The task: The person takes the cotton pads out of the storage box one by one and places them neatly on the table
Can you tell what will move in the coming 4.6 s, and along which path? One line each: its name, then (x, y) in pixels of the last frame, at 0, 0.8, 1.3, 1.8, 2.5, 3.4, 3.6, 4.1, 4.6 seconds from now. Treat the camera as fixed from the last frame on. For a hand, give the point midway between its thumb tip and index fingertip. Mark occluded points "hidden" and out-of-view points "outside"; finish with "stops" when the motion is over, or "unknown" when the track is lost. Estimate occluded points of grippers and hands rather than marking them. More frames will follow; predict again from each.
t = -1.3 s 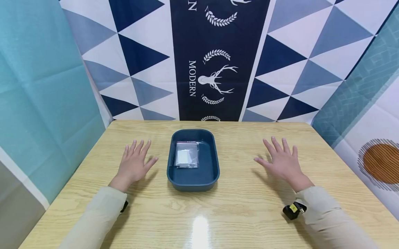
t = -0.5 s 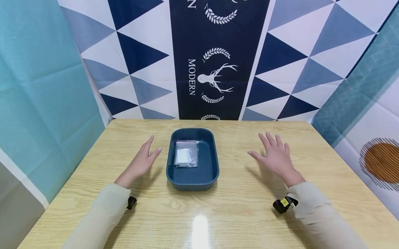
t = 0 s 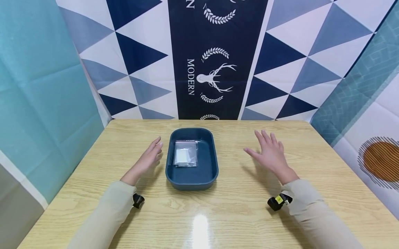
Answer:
left hand: (167, 139) (177, 148) stops
right hand: (257, 139) (247, 134) (240, 129) (231, 125) (224, 121) (211, 116) (208, 115) (204, 117) (195, 125)

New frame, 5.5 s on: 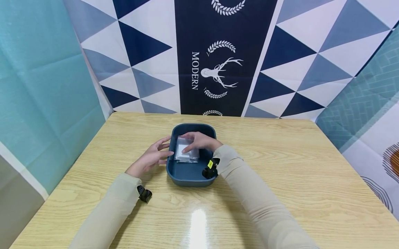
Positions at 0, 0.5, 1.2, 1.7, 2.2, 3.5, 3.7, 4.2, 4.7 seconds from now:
cotton pad in clear zip bag: (186, 150) (185, 149) (185, 146) (187, 141) (193, 134) (231, 135) (233, 137) (233, 142) (230, 150)
right hand: (188, 144) (189, 151) (189, 146) (190, 141) (195, 134) (233, 135) (236, 137) (237, 142) (234, 151)

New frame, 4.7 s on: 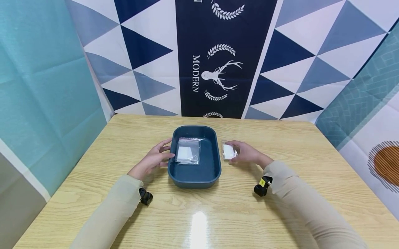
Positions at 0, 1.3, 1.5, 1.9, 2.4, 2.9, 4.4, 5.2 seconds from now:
cotton pad in clear zip bag: (188, 151) (188, 151) (188, 151) (188, 151) (188, 151) (188, 151) (187, 151) (189, 142)
right hand: (234, 152) (233, 136) (231, 133) (224, 127) (211, 125) (201, 124) (191, 152) (194, 144)

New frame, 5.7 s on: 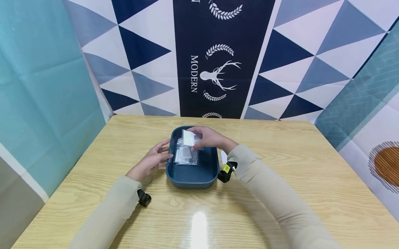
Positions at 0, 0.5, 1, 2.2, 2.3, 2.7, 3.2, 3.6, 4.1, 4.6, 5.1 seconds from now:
cotton pad in clear zip bag: (191, 139) (198, 138) (211, 140) (256, 141) (258, 142) (260, 147) (256, 153) (254, 156) stops
right hand: (195, 140) (202, 138) (215, 139) (260, 141) (262, 143) (265, 148) (262, 153) (260, 157) (260, 160) (258, 154) (252, 147)

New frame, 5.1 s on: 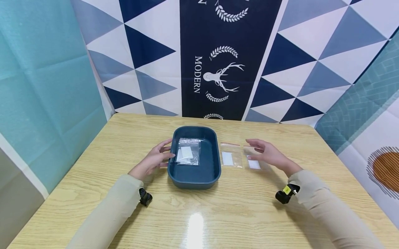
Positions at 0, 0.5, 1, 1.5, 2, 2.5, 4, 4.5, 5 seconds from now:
right hand: (254, 149) (246, 144) (234, 138) (223, 134) (212, 130) (206, 125) (193, 138) (192, 151) (193, 151)

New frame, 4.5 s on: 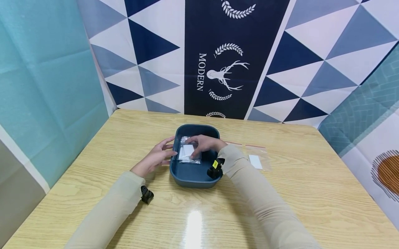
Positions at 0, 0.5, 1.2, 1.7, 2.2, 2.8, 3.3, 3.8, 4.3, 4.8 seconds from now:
cotton pad in clear zip bag: (190, 149) (190, 149) (192, 143) (193, 138) (199, 134) (216, 134) (237, 138) (259, 143) (277, 151) (283, 158)
right hand: (194, 149) (195, 150) (196, 144) (197, 138) (203, 134) (220, 135) (239, 138) (261, 143) (279, 151) (286, 158)

